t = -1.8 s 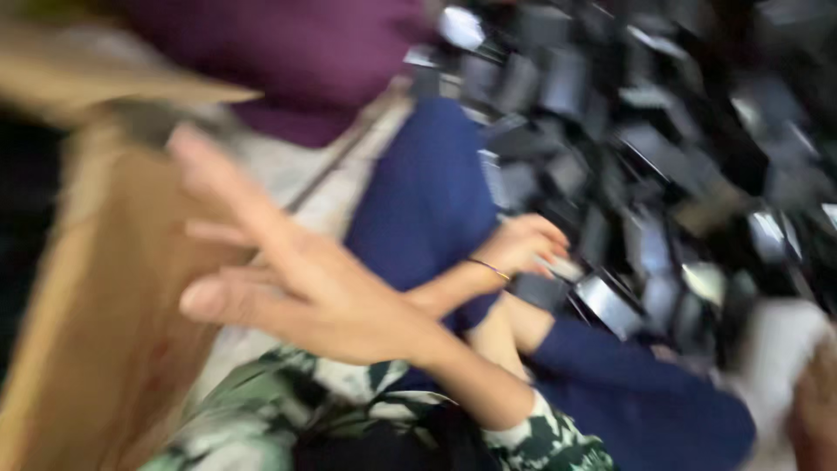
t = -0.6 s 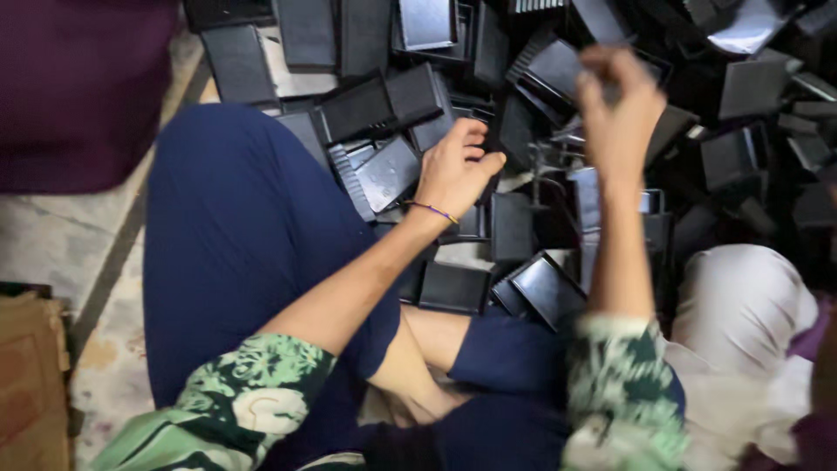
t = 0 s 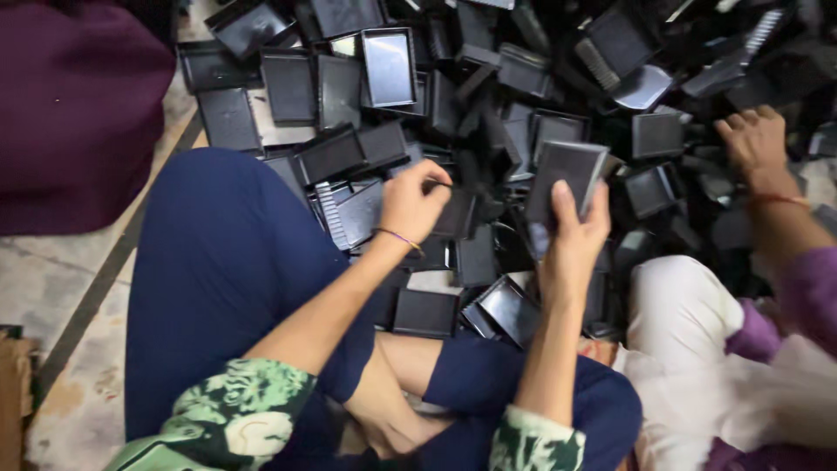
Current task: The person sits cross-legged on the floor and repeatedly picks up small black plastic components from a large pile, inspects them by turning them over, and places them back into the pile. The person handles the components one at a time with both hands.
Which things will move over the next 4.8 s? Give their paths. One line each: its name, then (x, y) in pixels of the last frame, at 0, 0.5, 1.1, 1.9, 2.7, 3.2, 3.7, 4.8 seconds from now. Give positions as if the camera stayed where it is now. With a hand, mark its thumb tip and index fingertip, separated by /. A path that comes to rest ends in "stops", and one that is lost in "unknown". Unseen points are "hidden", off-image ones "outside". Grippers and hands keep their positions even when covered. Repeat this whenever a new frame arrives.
black plastic case lid: (565, 181) (450, 231) (456, 238) (434, 222) (428, 396) (393, 411) stops
black ribbed case base: (451, 209) (420, 233) (437, 233) hidden hidden hidden hidden hidden
black plastic case: hidden hidden hidden hidden hidden hidden (464, 262) (399, 284)
black plastic case lid: hidden hidden hidden hidden hidden (600, 167) (604, 230) (546, 297)
left hand: (451, 196)/(445, 178) (432, 179)/(465, 193) (456, 185)/(469, 181) (440, 188)/(459, 193) (458, 338)/(449, 331) (474, 165)/(467, 160) (484, 271)/(482, 230) (429, 226)/(436, 212)
right hand: (557, 185)/(569, 170) (481, 209)/(471, 184) (468, 237)/(486, 203) (407, 247)/(442, 197) (507, 324)/(489, 306) (594, 144)/(638, 128) (620, 225)/(626, 225) (550, 309)/(555, 270)

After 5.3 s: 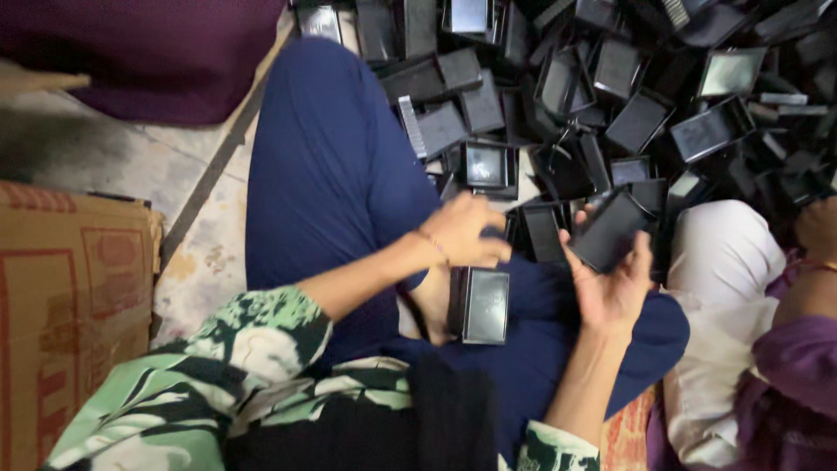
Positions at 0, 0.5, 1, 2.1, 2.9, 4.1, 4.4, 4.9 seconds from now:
black plastic case lid: (611, 232) (553, 187) (536, 162) (511, 293) hidden hidden hidden hidden
black plastic case lid: hidden hidden hidden hidden hidden (555, 137) (500, 150) (489, 140)
black ribbed case base: hidden hidden hidden hidden hidden (493, 83) (465, 149) hidden
left hand: (502, 256)/(499, 226) (522, 169)/(516, 167) (530, 128)/(537, 123) (503, 232)/(486, 224) (475, 187)/(475, 194) (475, 67)/(473, 82) (478, 109)/(499, 125) (478, 91)/(503, 122)
right hand: (643, 236)/(618, 210) (550, 191)/(566, 162) (540, 166)/(550, 146) (537, 279)/(530, 275) (178, 194)/(183, 79) (557, 155)/(563, 122) (511, 145)/(513, 111) (482, 147)/(512, 116)

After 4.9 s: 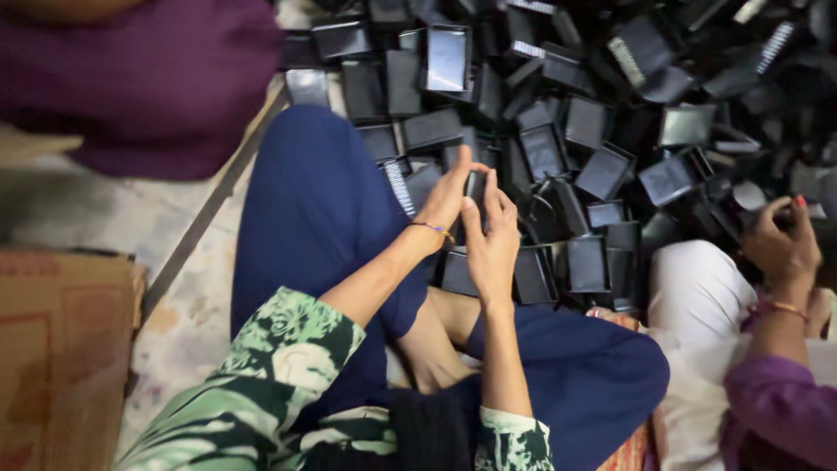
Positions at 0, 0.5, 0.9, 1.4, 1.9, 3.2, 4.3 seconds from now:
black plastic case lid: (473, 196) (480, 197) (468, 188) (494, 205) (463, 363) (459, 342) (459, 342)
left hand: (461, 149)/(486, 174) (462, 145)/(487, 173) (457, 149)/(483, 173) (470, 167)/(481, 180) (499, 344)/(482, 335) (496, 209)/(495, 223) (500, 230)/(496, 243)
right hand: (467, 202)/(494, 172) (466, 210)/(497, 178) (467, 203)/(488, 172) (497, 234)/(513, 217) (562, 205)/(555, 198) (505, 208)/(509, 165) (452, 125)/(450, 92)

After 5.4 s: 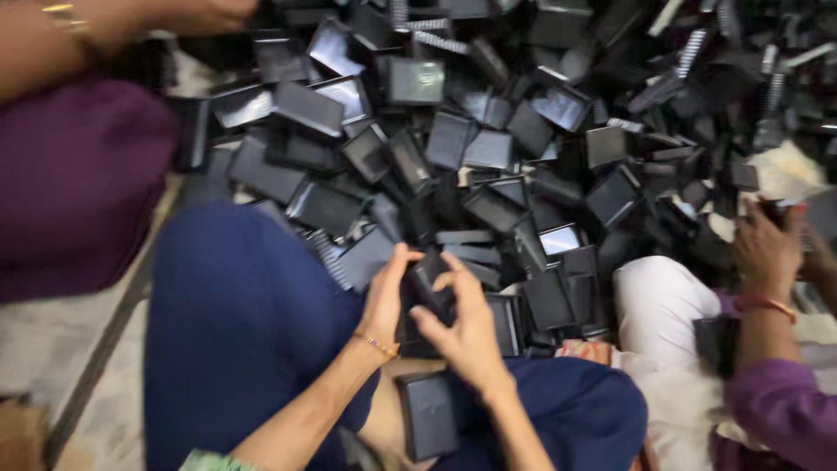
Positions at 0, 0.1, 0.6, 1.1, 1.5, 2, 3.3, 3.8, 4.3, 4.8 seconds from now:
black plastic case lid: (428, 415) (428, 415) (428, 415) (428, 415) (416, 454) (429, 318) hidden hidden hidden hidden
black plastic case lid: (434, 284) (437, 282) (427, 289) (457, 298) (442, 431) (457, 286) hidden hidden hidden hidden
black plastic case lid: hidden hidden hidden hidden hidden hidden (589, 264) (542, 268) (512, 293) (470, 278)
black ribbed case base: hidden hidden hidden hidden hidden hidden (507, 250) (467, 282) (442, 265) hidden
left hand: (405, 249)/(430, 259) (403, 250)/(432, 260) (389, 249)/(422, 255) (427, 276)/(424, 275) (446, 407)/(440, 372) (444, 273)/(443, 260) (486, 275)/(499, 264) (473, 257)/(474, 255) (438, 249)/(449, 231) (442, 236)/(463, 236)
right hand: (417, 309)/(439, 281) (427, 301)/(446, 279) (412, 294)/(423, 269) (488, 318)/(487, 322) (459, 417)/(461, 386) (459, 281)/(443, 259) (568, 266)/(587, 255) (519, 266)/(529, 255) (469, 286)/(493, 278) (459, 273)/(473, 250)

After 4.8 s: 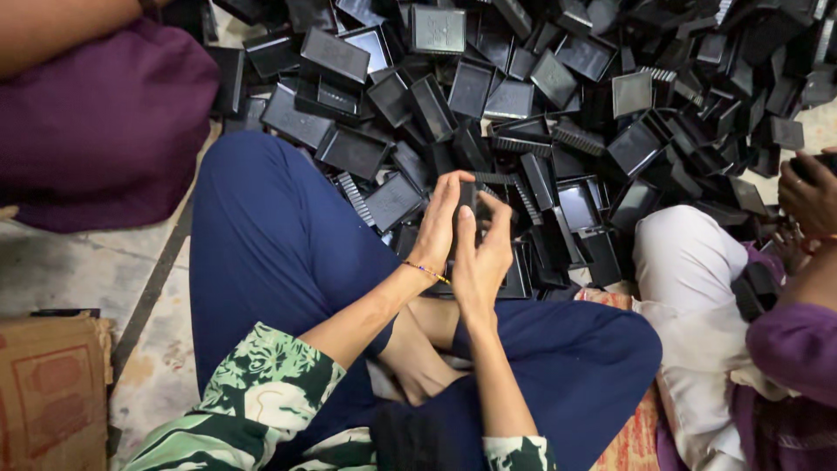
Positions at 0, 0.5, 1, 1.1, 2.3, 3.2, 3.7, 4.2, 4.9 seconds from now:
black plastic case lid: (467, 207) (486, 212) (444, 360) (416, 378) stops
black plastic case lid: hidden (603, 254) (560, 257) (576, 224) (454, 228) (470, 233) (450, 339) (448, 362) (448, 362)
black ribbed case base: hidden (471, 264) (471, 264) (474, 265) (440, 242) hidden hidden hidden hidden
black plastic case lid: hidden hidden hidden hidden (583, 236) (583, 236) (583, 236) (569, 234) (565, 241)
left hand: (448, 182)/(470, 185) (458, 180)/(472, 187) (476, 334)/(467, 315) (458, 281)/(445, 264) (435, 196)/(456, 200) (444, 205)/(456, 208) (460, 320)/(463, 300) (461, 313)/(466, 280) (444, 257)/(459, 217)
right hand: (463, 213)/(477, 194) (487, 239)/(499, 222) (565, 233)/(575, 224) (578, 242)/(583, 223) (460, 250)/(467, 218) (465, 262)/(484, 241) (520, 324)/(528, 302) (570, 238)/(570, 216) (573, 251)/(597, 211)

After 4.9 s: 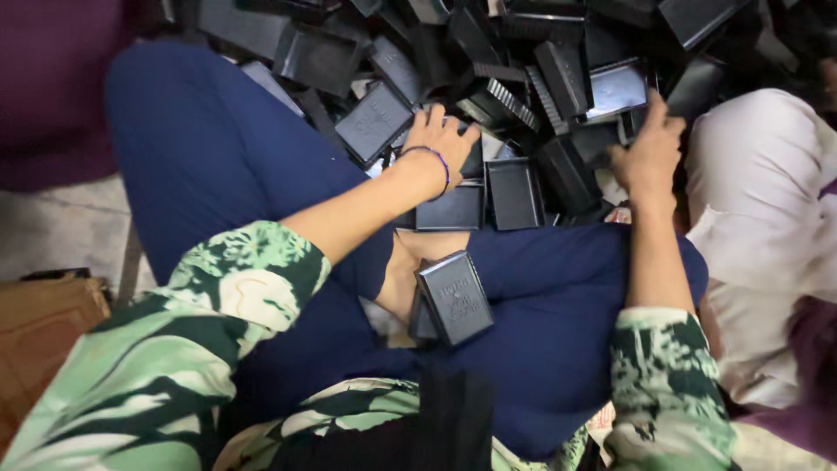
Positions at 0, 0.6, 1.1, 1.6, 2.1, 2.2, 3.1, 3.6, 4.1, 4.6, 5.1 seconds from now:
black plastic case lid: (422, 317) (422, 317) (422, 317) (422, 317) (422, 317) (422, 317) (422, 317) (461, 326) hidden hidden hidden
black plastic case lid: (455, 298) (455, 298) (455, 298) (455, 298) (455, 298) (455, 298) (455, 298) (444, 261) hidden hidden hidden
black plastic case lid: (599, 144) (601, 157) (475, 187) (428, 148) (450, 132) (450, 132) (495, 174) (441, 305) outside hidden hidden
black ribbed case base: (458, 154) (463, 175) (438, 129) (434, 115) hidden hidden hidden hidden hidden hidden hidden
left hand: (453, 177)/(467, 127) (492, 141)/(496, 132) (465, 99)/(466, 93) (415, 84)/(446, 92) (434, 91)/(464, 97) (437, 93)/(468, 101) (482, 145)/(465, 146) (442, 309)/(424, 272) (435, 209)/(443, 207) (399, 129)/(410, 124) outside
right hand: (610, 155)/(644, 100) (627, 134)/(640, 124) (505, 163)/(517, 157) (451, 165)/(459, 132) (463, 143)/(476, 112) (461, 140)/(475, 111) (520, 186)/(523, 158) (462, 292)/(461, 241) (19, 381)/outside (315, 171)/(294, 159) outside

